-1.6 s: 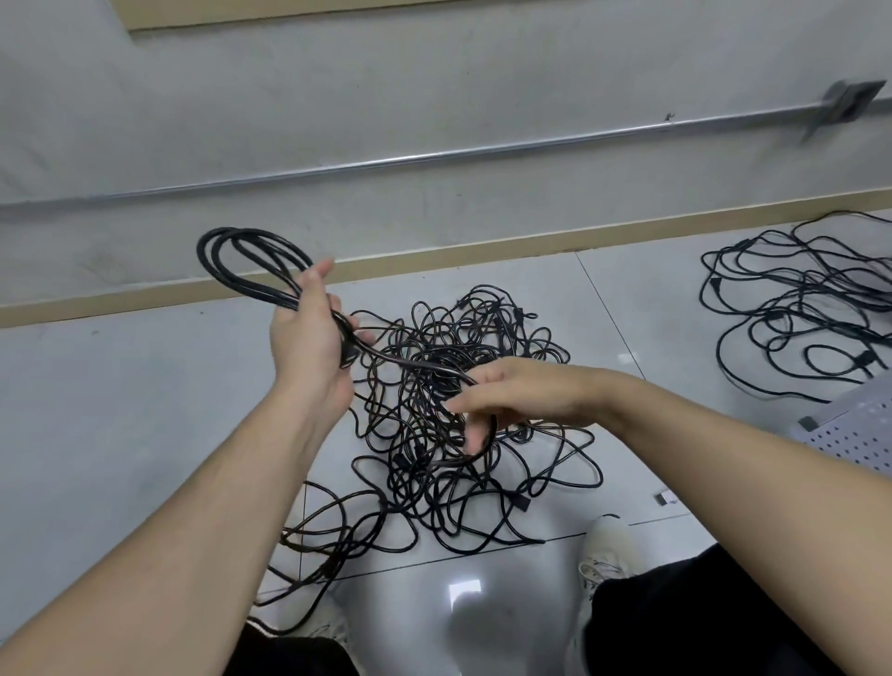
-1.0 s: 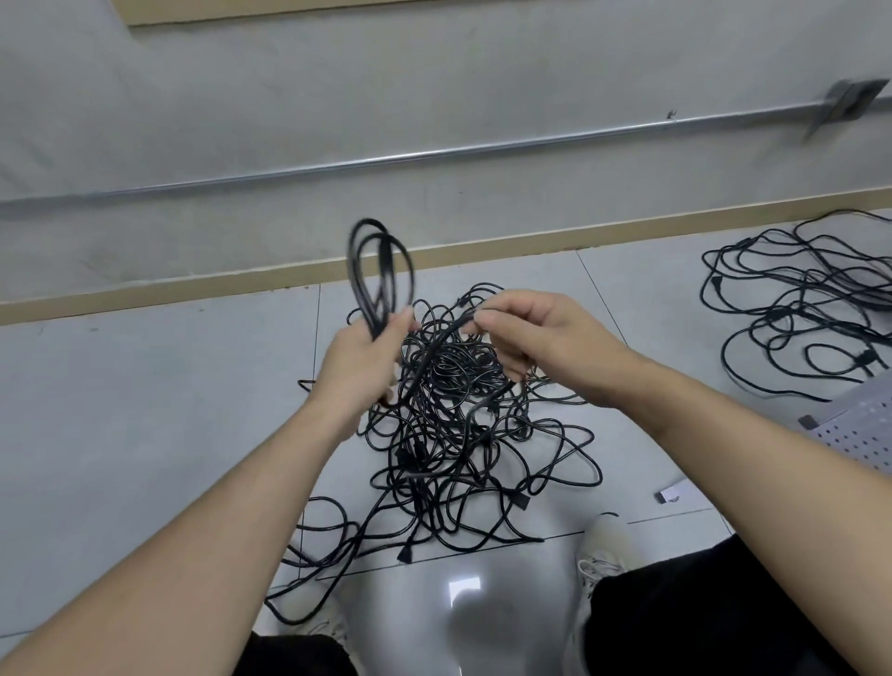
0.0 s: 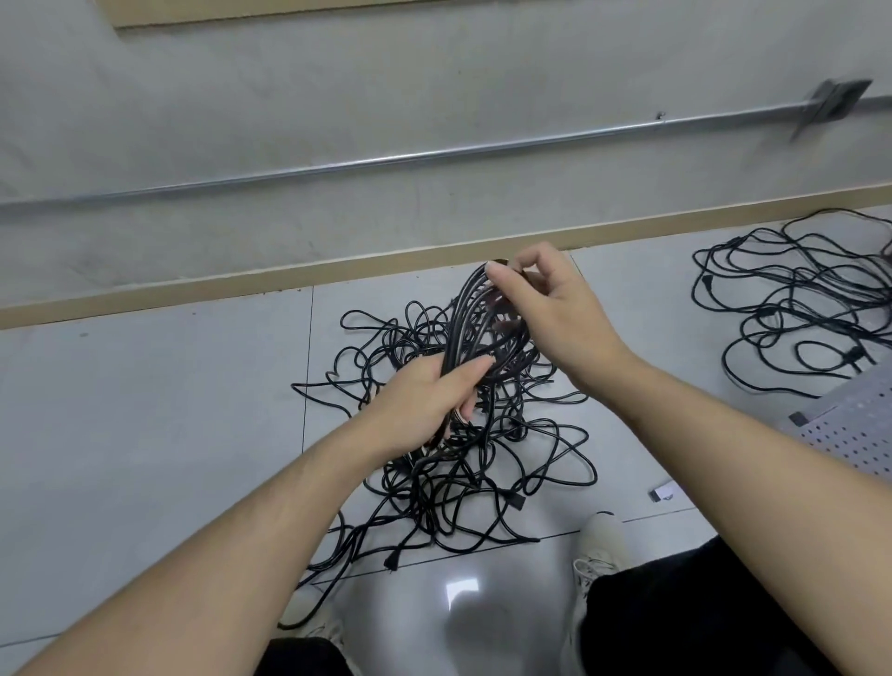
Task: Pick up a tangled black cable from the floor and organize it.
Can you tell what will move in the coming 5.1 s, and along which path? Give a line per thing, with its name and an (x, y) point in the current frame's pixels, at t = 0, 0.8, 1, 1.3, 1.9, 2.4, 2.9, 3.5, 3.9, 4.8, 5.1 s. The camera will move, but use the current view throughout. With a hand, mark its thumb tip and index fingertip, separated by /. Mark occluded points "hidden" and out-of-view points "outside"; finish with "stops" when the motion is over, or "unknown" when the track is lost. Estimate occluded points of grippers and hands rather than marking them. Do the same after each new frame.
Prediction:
black power cable: (471, 332) (485, 352) (480, 354) (406, 317) (244, 281) (374, 309) (417, 334) (468, 346) (459, 346) (474, 347) (414, 302)
left hand: (491, 350)/(470, 411) (512, 422)/(485, 407) (506, 423)/(526, 402) (454, 337)/(464, 307) (282, 282)/(283, 251) (397, 302)/(422, 325) (436, 348)/(455, 370) (494, 373)/(497, 415) (486, 360)/(471, 394) (486, 384)/(498, 386) (435, 315)/(448, 310)
right hand: (488, 267)/(508, 273) (505, 247)/(512, 237) (498, 245)/(506, 246) (489, 303)/(462, 308) (426, 470)/(458, 474) (452, 324)/(454, 345) (474, 347)/(520, 351) (499, 263)/(516, 285) (486, 256)/(509, 280) (520, 247)/(530, 273) (455, 411)/(429, 414)

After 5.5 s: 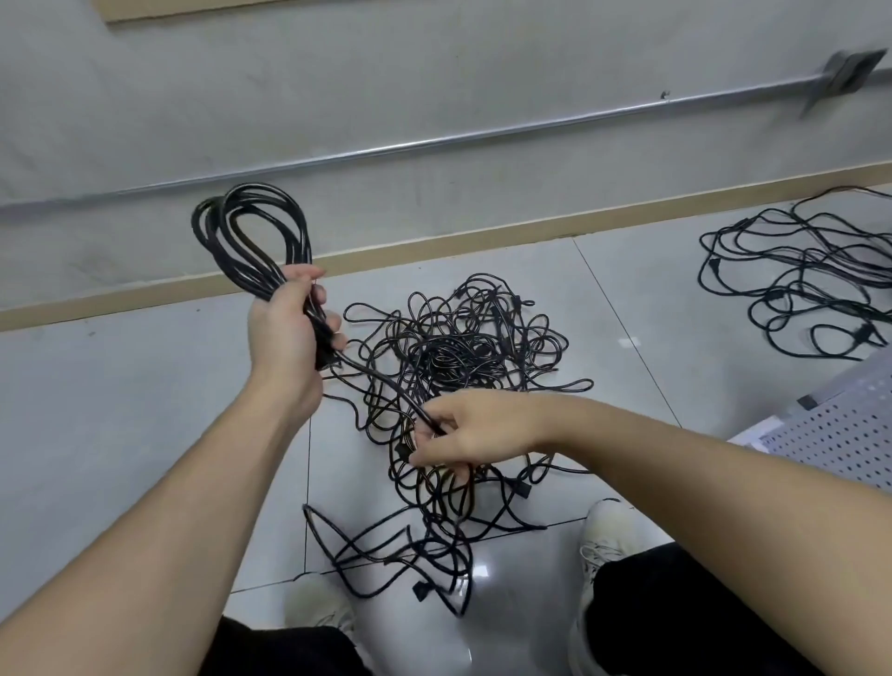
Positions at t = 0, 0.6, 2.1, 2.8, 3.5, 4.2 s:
black power cable: (273, 273) (399, 323) (469, 322) (458, 420) (359, 374) (179, 351)
left hand: (307, 286)/(319, 275) (402, 348)/(425, 354) (472, 337)/(454, 401) (510, 481)/(493, 532) (420, 377)/(415, 391) (236, 332)/(253, 340)
right hand: (413, 456)/(433, 455) (452, 352)/(471, 365) (512, 237)/(515, 268) (500, 275)/(518, 263) (479, 443)/(418, 400) (466, 474)/(501, 478)

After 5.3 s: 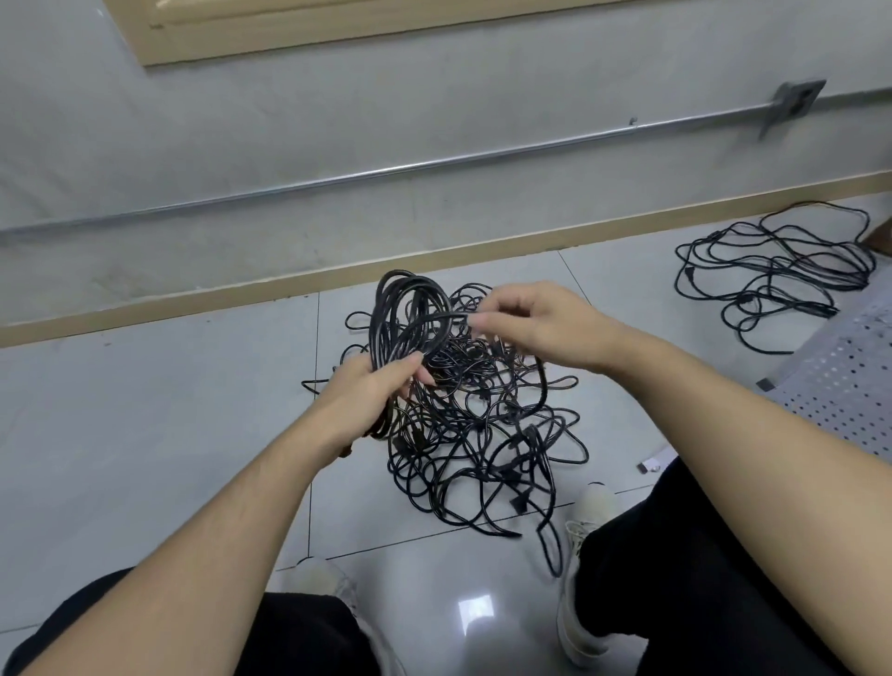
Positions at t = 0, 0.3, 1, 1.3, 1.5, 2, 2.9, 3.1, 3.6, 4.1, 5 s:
black power cable: (404, 337) (443, 334) (448, 347) (373, 304) (326, 288) (271, 294) (386, 313) (390, 318) (450, 353) (459, 353) (372, 292)
left hand: (423, 350)/(434, 380) (461, 361)/(482, 389) (480, 379)/(467, 404) (406, 307)/(409, 335) (350, 281)/(360, 302) (319, 291)/(322, 293) (412, 329)/(401, 370) (420, 336)/(404, 379) (477, 389)/(471, 423) (481, 388)/(468, 414) (403, 317)/(390, 322)
right hand: (468, 324)/(480, 339) (460, 272)/(462, 274) (481, 238)/(476, 240) (455, 319)/(432, 322) (429, 429)/(437, 434) (424, 352)/(408, 370) (448, 362)/(472, 371) (462, 309)/(479, 323) (459, 283)/(475, 272) (478, 261)/(497, 276) (428, 425)/(406, 418)

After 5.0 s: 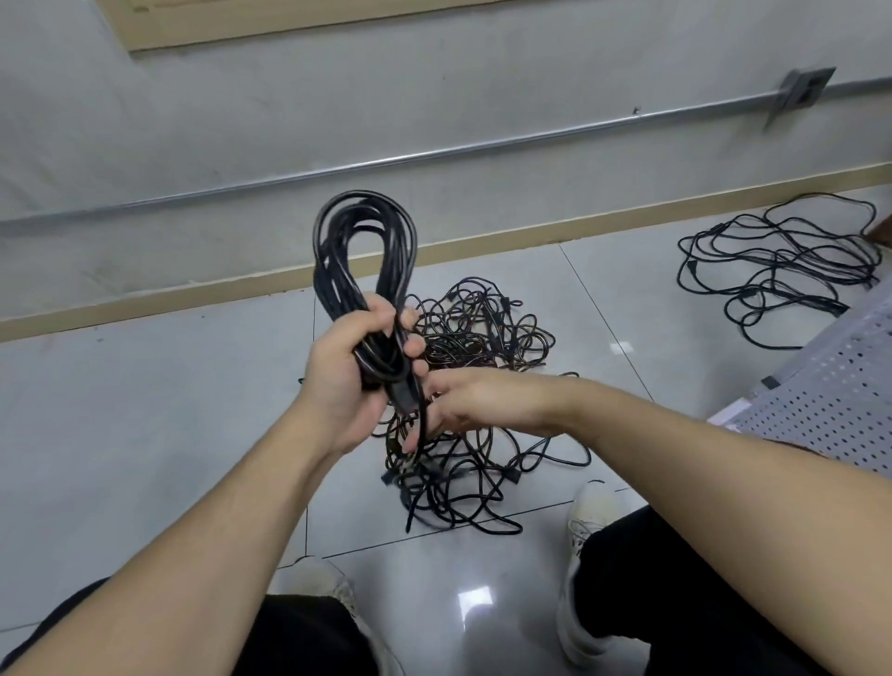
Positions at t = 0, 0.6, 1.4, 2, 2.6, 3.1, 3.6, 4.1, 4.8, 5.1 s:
black power cable: (365, 290) (298, 283) (434, 340) (450, 346) (448, 352) (422, 324) (322, 289) (398, 325) (428, 347) (443, 372)
left hand: (398, 316)/(384, 323) (343, 299)/(354, 294) (447, 376)/(426, 414) (459, 390)/(429, 426) (469, 381)/(450, 422) (447, 344)/(436, 387) (352, 285)/(346, 327) (427, 341)/(435, 362) (443, 384)/(432, 401) (442, 407)/(422, 434)
right hand: (426, 429)/(402, 422) (441, 411)/(477, 414) (444, 372)/(498, 378) (464, 296)/(507, 312) (466, 266)/(478, 257) (488, 287)/(443, 317) (424, 425)/(464, 438) (426, 373)/(434, 367) (460, 365)/(524, 358) (482, 340)/(490, 333)

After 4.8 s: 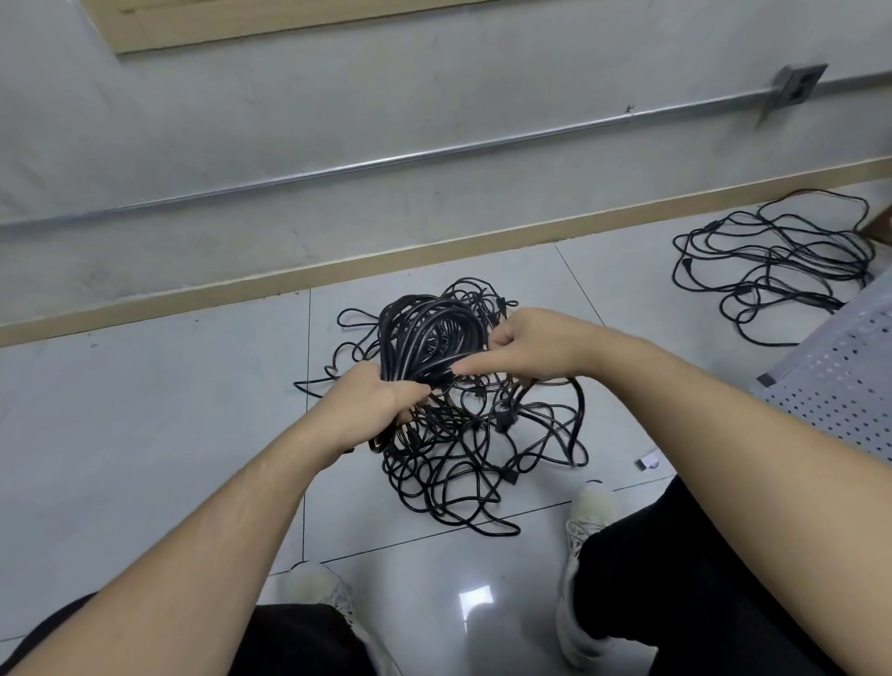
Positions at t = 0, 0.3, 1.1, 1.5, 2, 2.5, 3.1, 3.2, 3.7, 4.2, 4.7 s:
black power cable: (421, 351) (436, 376) (420, 346) (404, 329) (393, 324) (403, 317) (388, 318) (386, 313) (380, 312) (431, 346) (442, 358)
left hand: (436, 388)/(426, 406) (436, 412)/(415, 439) (421, 391)/(388, 413) (411, 363)/(382, 396) (400, 339)/(435, 350) (408, 335)/(455, 320) (392, 327)/(438, 309) (386, 323)/(435, 301) (386, 323)/(425, 298) (439, 378)/(468, 376) (452, 386)/(491, 362)
right hand: (453, 369)/(518, 361) (475, 343)/(483, 336) (482, 281)/(471, 292) (478, 333)/(482, 340) (443, 347)/(435, 352) (460, 331)/(469, 345) (547, 300)/(530, 289) (547, 321)/(521, 296) (413, 363)/(430, 365) (446, 287)/(440, 301) (465, 281)/(493, 289)

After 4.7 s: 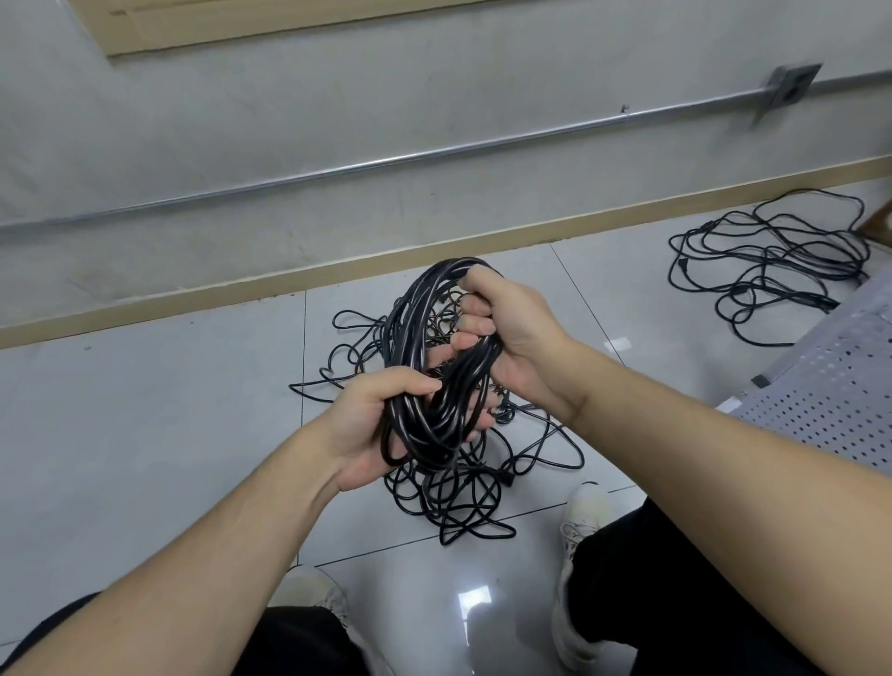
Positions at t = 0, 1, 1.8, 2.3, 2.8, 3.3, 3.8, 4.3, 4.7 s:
black power cable: (432, 362) (433, 370) (389, 320) (383, 340) (472, 401) (506, 420) (459, 348) (409, 313) (420, 320)
left hand: (442, 391)/(482, 367) (468, 418)/(457, 428) (424, 364)/(423, 359) (398, 391)/(384, 366) (475, 461)/(465, 435) (455, 464)/(445, 443) (455, 402)/(446, 410) (413, 332)/(386, 336) (427, 343)/(417, 320)
right hand: (456, 285)/(484, 293) (418, 319)/(417, 323) (433, 334)/(396, 411) (433, 371)/(466, 382) (456, 367)/(497, 347) (456, 350)/(469, 352) (462, 326)/(461, 357) (423, 353)/(413, 332) (432, 301)/(422, 322)

